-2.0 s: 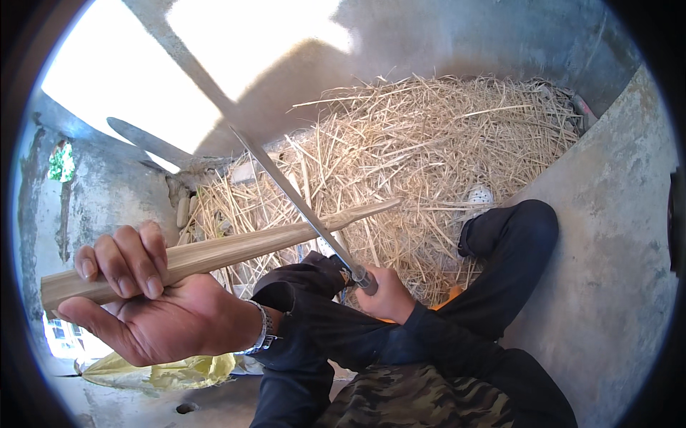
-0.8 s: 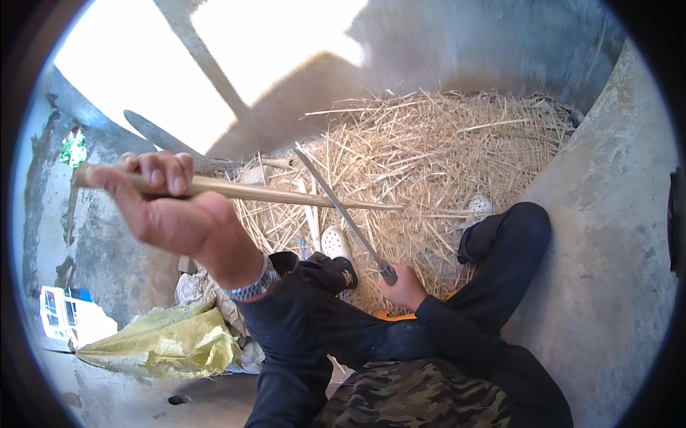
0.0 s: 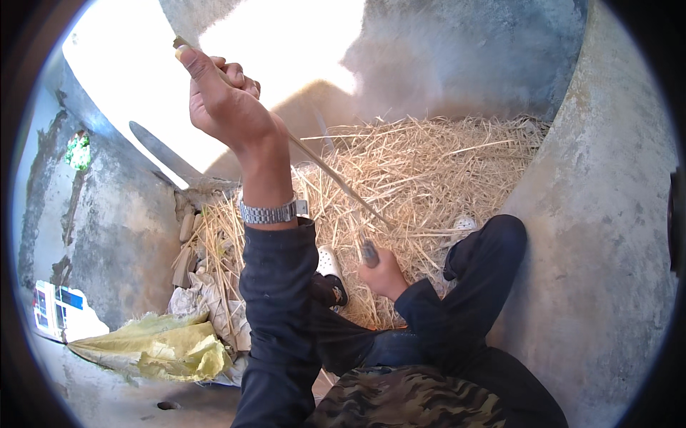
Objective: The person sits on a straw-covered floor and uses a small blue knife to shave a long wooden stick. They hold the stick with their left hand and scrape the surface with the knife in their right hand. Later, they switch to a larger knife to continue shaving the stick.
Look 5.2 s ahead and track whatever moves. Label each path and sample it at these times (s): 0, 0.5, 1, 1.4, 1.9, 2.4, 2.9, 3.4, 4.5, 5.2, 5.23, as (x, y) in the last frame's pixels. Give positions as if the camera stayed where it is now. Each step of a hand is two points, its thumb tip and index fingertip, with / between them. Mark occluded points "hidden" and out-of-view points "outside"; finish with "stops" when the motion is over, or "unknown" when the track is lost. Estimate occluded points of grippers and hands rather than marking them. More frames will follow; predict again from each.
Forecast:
long tapered wooden stick: (297, 143) (263, 157) (248, 182) (249, 191) (257, 194) (253, 203) (256, 200) (262, 178) (325, 129) (311, 139) (310, 137)
large long-bladed knife: (354, 223) (289, 187) (313, 207) (290, 203) (292, 204) (289, 203) (295, 213) (311, 216) (392, 232) (404, 256) (405, 257)
left hand: (182, 55)/(224, 69) (143, 105)/(175, 108) (119, 145)/(147, 144) (118, 150)/(141, 153) (124, 145)/(140, 153) (113, 163)/(134, 167) (116, 156)/(138, 159) (138, 112)/(146, 127) outside/(274, 14) (219, 34)/(208, 34) (217, 35)/(209, 36)
right hand: (365, 266)/(365, 265) (332, 261)/(331, 253) (338, 265)/(340, 263) (330, 268)/(330, 263) (332, 258)/(331, 251) (334, 260)/(334, 256) (339, 264)/(339, 259) (356, 271)/(354, 266) (389, 245)/(392, 244) (403, 277)/(407, 274) (401, 275)/(404, 272)

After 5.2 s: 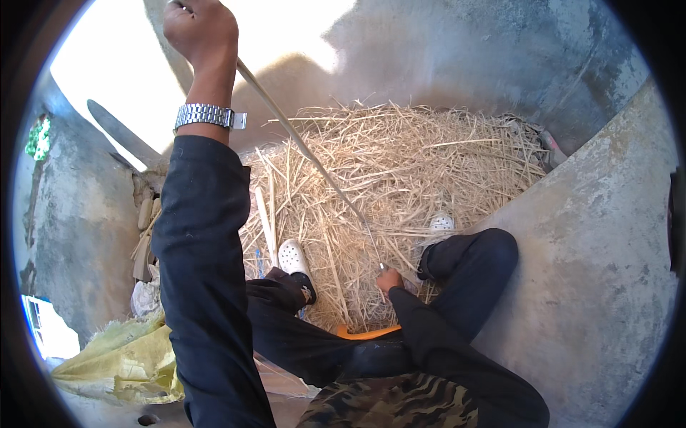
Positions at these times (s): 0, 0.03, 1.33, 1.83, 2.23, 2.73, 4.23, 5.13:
long tapered wooden stick: (289, 128) (288, 127) (265, 125) (257, 128) (247, 137) (252, 136) (250, 140) (237, 153)
large long-bladed knife: (376, 251) (377, 253) (369, 255) (348, 240) (302, 199) (311, 206) (326, 230) (266, 182)
left hand: outside outside (143, 12)/(173, 31) (132, 25)/(162, 30) (112, 47)/(144, 41) (117, 38)/(151, 39) (113, 43)/(145, 50) (85, 77)/(128, 63)
right hand: (375, 274)/(378, 270) (373, 272)/(376, 268) (365, 271)/(369, 267) (353, 267)/(354, 264) (332, 260)/(334, 249) (343, 261)/(345, 255) (344, 265)/(345, 260) (312, 255)/(313, 242)

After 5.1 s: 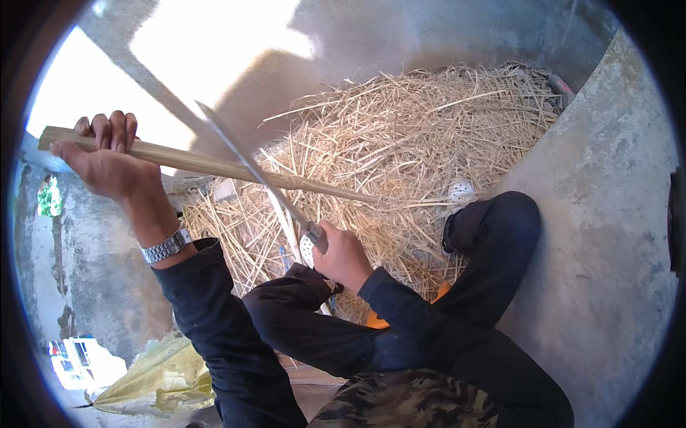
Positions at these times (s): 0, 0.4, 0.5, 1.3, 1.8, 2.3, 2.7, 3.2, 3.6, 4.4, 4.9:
long tapered wooden stick: (214, 167) (228, 138) (226, 143) (204, 173) (208, 171) (212, 178) (217, 175) (228, 176) (227, 180) (209, 157) (228, 142)
large long-bladed knife: (268, 182) (322, 172) (280, 160) (287, 186) (300, 184) (283, 188) (325, 183) (315, 201) (249, 187) (361, 192) (349, 204)
left hand: (61, 152)/(94, 124) (67, 101)/(107, 76) (64, 113)/(103, 84) (50, 172)/(90, 138) (57, 168)/(96, 128) (55, 182)/(86, 136) (54, 155)/(82, 145) (64, 149)/(93, 157) (76, 154)/(93, 164) (49, 141)/(98, 105) (59, 121)/(99, 90)
right hand: (325, 246)/(326, 233) (345, 248)/(346, 237) (327, 239)/(328, 226) (330, 256)/(328, 240) (346, 257)/(346, 242) (336, 254)/(336, 239) (352, 257)/(354, 246) (346, 250)/(347, 236) (325, 260)/(324, 242) (381, 244)/(384, 240) (359, 235)/(358, 224)

